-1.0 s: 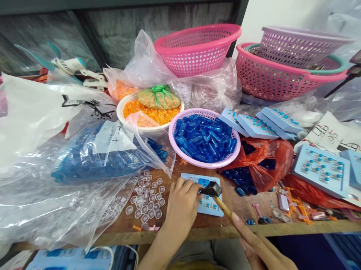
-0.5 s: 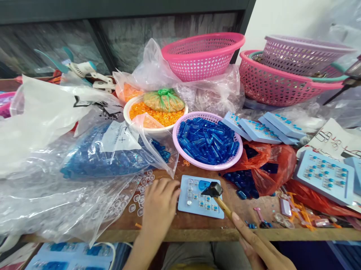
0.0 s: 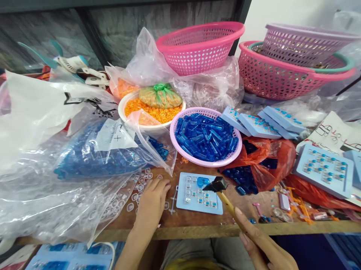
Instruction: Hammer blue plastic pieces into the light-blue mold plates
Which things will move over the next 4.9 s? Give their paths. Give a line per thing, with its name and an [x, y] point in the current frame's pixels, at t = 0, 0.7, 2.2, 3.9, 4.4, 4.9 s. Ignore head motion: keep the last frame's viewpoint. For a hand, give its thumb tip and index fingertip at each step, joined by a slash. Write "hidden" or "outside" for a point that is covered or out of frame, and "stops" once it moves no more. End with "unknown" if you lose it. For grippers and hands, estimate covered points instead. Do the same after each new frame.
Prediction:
wooden-handled hammer: [227, 202] [241, 206] hidden hidden hidden hidden
left hand: [166, 184]/[171, 181] [204, 194]/[209, 193] [203, 187]/[207, 187] [203, 192]/[207, 187] [204, 191]/[207, 192] [163, 205]/[169, 199]
right hand: [245, 238]/[240, 213] [256, 240]/[250, 214] unknown

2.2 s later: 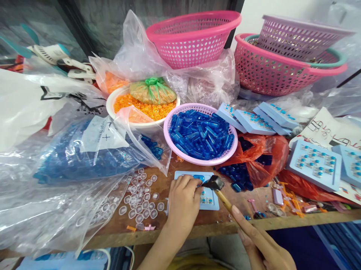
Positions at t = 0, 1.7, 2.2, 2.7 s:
left hand: [198, 186]/[202, 186] [199, 191]/[203, 185] [200, 190]/[203, 191] [158, 206]/[164, 200]

